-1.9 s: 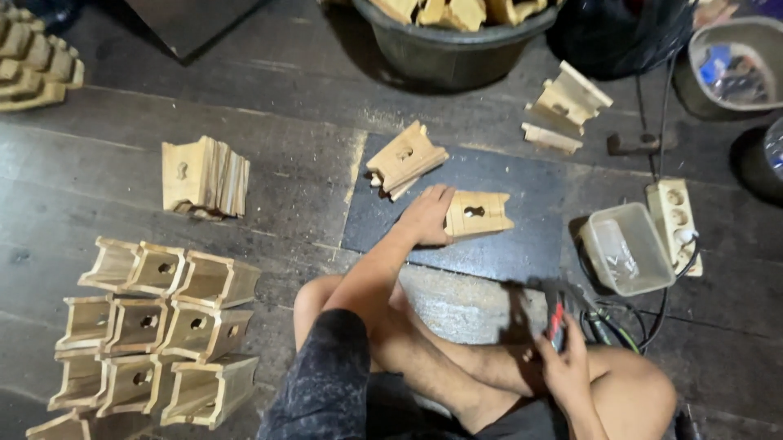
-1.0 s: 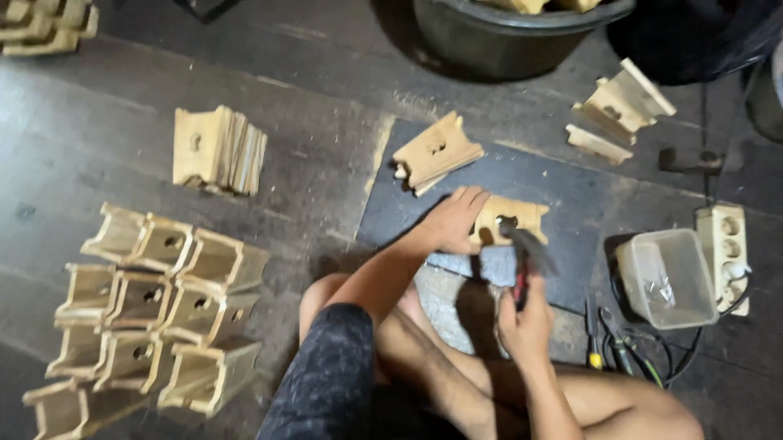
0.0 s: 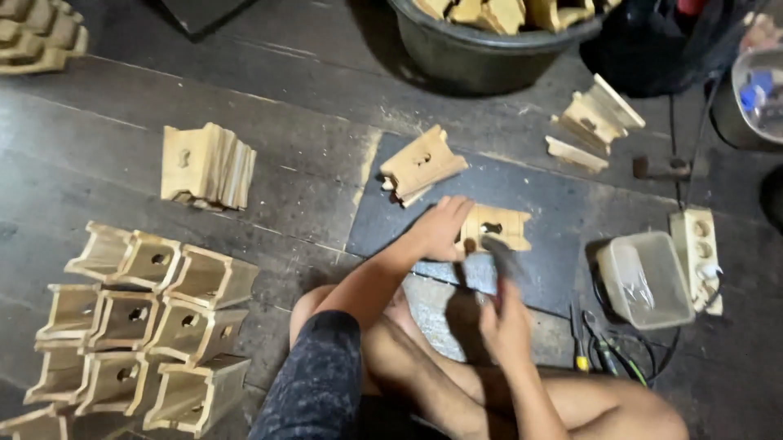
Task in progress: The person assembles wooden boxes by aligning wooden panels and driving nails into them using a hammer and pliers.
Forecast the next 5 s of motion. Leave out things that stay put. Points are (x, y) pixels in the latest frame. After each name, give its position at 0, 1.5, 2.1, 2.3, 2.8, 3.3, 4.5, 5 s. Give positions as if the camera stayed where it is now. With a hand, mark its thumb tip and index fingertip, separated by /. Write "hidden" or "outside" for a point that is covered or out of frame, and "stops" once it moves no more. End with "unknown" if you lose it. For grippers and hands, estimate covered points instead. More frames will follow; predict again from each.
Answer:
wooden box assembly with keyhole cutouts: (492, 229) (485, 238) (501, 250) (500, 249) (502, 247) (503, 249) stops
claw hammer with red and black handle: (503, 274) (501, 328) stops
metal file with yellow and black handle: (579, 342) (579, 315) (514, 286) (514, 285) (520, 277) (538, 280) (521, 297) (525, 287)
left hand: (464, 261)/(472, 206) (472, 222)/(452, 204) (496, 222)/(495, 217) (494, 214)/(494, 219) (494, 218)/(491, 224) stops
right hand: (494, 309)/(508, 284) (582, 334)/(597, 325) (523, 296)/(509, 278) (527, 299)/(510, 279) (517, 281)/(516, 270) (519, 284)/(535, 285) (514, 300)/(522, 319) (515, 290)/(528, 303)

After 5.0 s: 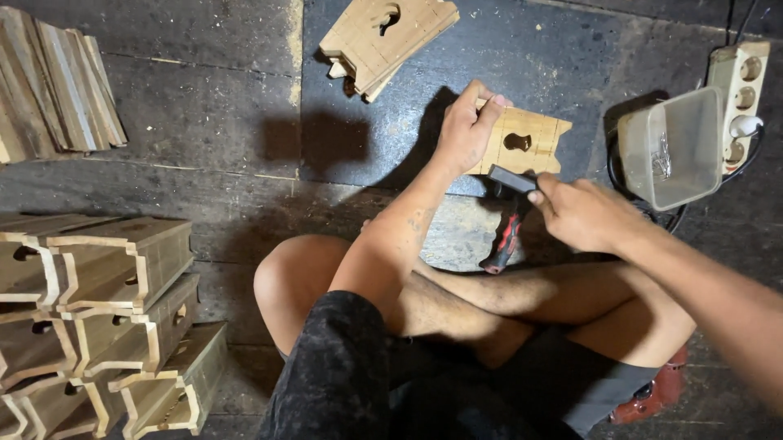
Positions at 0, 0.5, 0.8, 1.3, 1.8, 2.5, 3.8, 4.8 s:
wooden box assembly with keyhole cutouts: (519, 142) (518, 156) (521, 144) (520, 147) (523, 148) (519, 144) (497, 145) (505, 147)
metal file with yellow and black handle: (551, 193) (556, 215) (553, 201) (546, 198) (575, 191) (594, 183) (610, 193) (608, 206)
left hand: (502, 98)/(496, 108) (504, 103)/(495, 111) (503, 103)/(501, 107) (501, 102)/(495, 111) (500, 103)/(495, 114) (501, 103)/(493, 113) (541, 131)/(529, 139) (535, 117)/(526, 124)
right hand: (535, 196)/(548, 207) (538, 202)/(550, 219) (535, 196)/(546, 219) (528, 195)/(539, 209) (536, 193)/(547, 193) (535, 189)/(553, 181) (515, 182)/(526, 192) (530, 199)/(549, 188)

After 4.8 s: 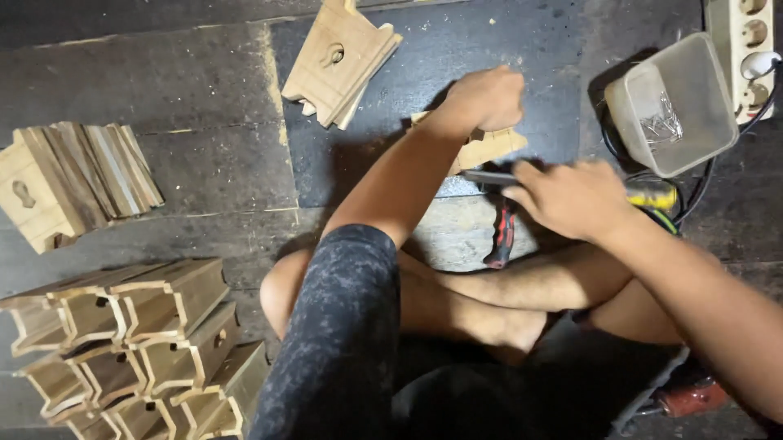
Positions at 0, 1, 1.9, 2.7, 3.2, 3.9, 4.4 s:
wooden box assembly with keyhole cutouts: (483, 142) (457, 135) (466, 133) (470, 141) (468, 136) (465, 152) (470, 139)
claw hammer with red and black handle: (504, 225) (515, 206) (526, 186) (517, 201) (491, 201) (492, 222) (512, 202)
metal file with yellow and black handle: (563, 187) (558, 222) stops
left hand: (505, 107)/(501, 115) (453, 189)/(418, 107) (449, 180)/(428, 110) (448, 173)/(426, 114) (450, 181)/(430, 112) (444, 177)/(426, 118) (445, 183)/(433, 123)
right hand: (509, 189)/(532, 174) (511, 236)/(523, 214) (506, 214)/(536, 168) (496, 219)/(527, 177) (484, 220)/(514, 177) (484, 224)/(518, 180) (485, 229)/(527, 182)

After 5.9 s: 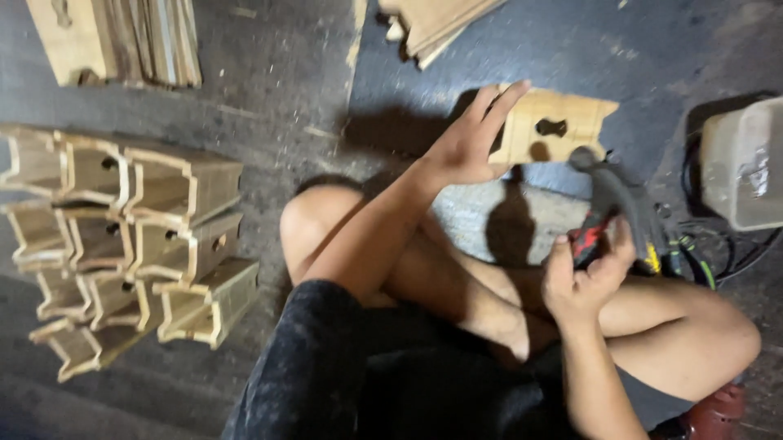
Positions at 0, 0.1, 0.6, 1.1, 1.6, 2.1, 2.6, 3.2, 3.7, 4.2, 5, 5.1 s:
wooden box assembly with keyhole cutouts: (551, 128) (552, 132) (543, 137) (552, 133) (550, 139) (545, 131) (541, 132) (541, 141) (525, 99) (522, 126) (513, 115) (511, 116)
claw hammer with red and black handle: (596, 226) (545, 217) (572, 229) (615, 209) (587, 212) (586, 212) (577, 223) (594, 258) stops
left hand: (509, 173)/(522, 91) (512, 173)/(523, 91) (508, 172)/(519, 89) (532, 100)/(528, 90) (538, 105)/(527, 102) (531, 107)/(522, 107) (527, 109)/(514, 95) (508, 157)/(558, 116) (557, 135)/(532, 56) (502, 167)/(529, 83) (510, 158)/(528, 117) (508, 156)/(526, 114)
right hand: (556, 239)/(577, 226) (541, 242)/(558, 225) (556, 243)/(576, 236) (584, 229)/(634, 196) (553, 231)/(600, 198) (546, 236)/(599, 207) (553, 245)/(599, 215) (629, 246)/(656, 218) (712, 189)/(723, 177) (761, 172)/(766, 172) (579, 193)/(628, 131) (541, 185)/(583, 117)

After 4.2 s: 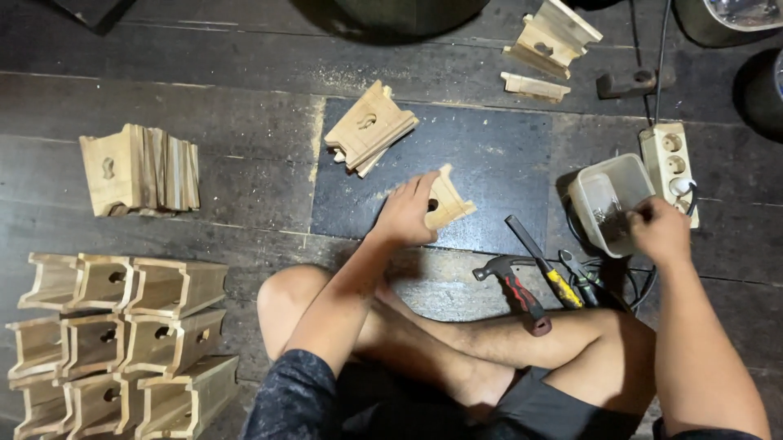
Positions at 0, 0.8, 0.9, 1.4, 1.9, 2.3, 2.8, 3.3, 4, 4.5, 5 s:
wooden box assembly with keyhole cutouts: (440, 202) (436, 196) (436, 198) (466, 207) (466, 222) (467, 227) (464, 209) (444, 198) (440, 193) (434, 203) (449, 196)
left hand: (434, 232)/(438, 173) (443, 228)/(447, 196) (442, 226)/(446, 195) (457, 239)/(452, 206) (455, 267)/(452, 190) (456, 264)/(458, 194) (457, 245)/(489, 183) (482, 228)/(433, 187) (405, 212)/(411, 181) (436, 182)/(447, 173) (451, 181)/(460, 160)
right hand: (633, 214)/(637, 214) (492, 242)/(511, 194) (463, 240)/(479, 189) (462, 239)/(488, 219) (453, 250)/(475, 254) (454, 252)/(476, 268) (526, 232)/(543, 216) (586, 205)/(581, 200) (624, 196)/(624, 191) (607, 170)/(611, 151) (461, 113)/(462, 95)

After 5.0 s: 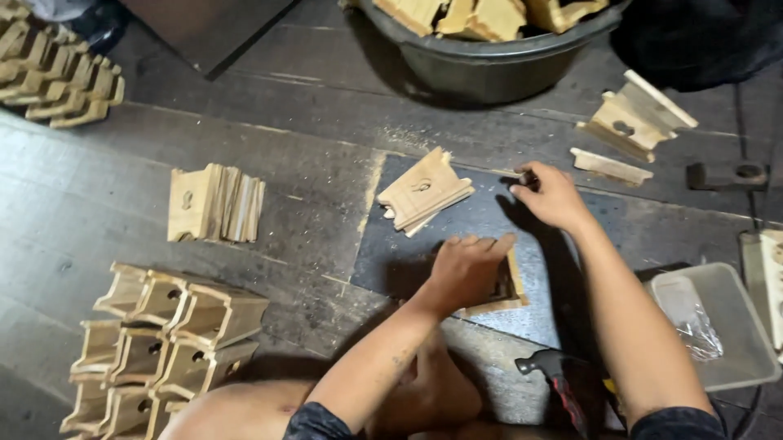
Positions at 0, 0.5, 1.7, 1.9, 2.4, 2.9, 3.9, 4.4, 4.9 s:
wooden box assembly with keyhole cutouts: (492, 279) (488, 279) (494, 313) (496, 311) (506, 312) (508, 312) (488, 326) (484, 278) (480, 287)
loose notched wooden panel: (612, 167) (595, 164) (526, 285) (520, 287) (523, 321) (531, 317) (571, 329) (644, 201) (626, 147)
left hand: (496, 263)/(508, 243) (472, 262)/(490, 240) (482, 314)/(477, 269) (482, 315)/(480, 267) (486, 313)/(483, 264) (489, 302)/(489, 267) (476, 312)/(481, 277) (466, 268)/(468, 238) (461, 269)/(465, 237)
right hand: (516, 191)/(519, 172) (597, 184)/(610, 170) (524, 291)/(537, 277) (523, 295)/(543, 275) (538, 332)/(554, 327) (545, 332)/(566, 330) (595, 334)/(619, 331) (624, 221)/(654, 194) (608, 158)/(634, 146)

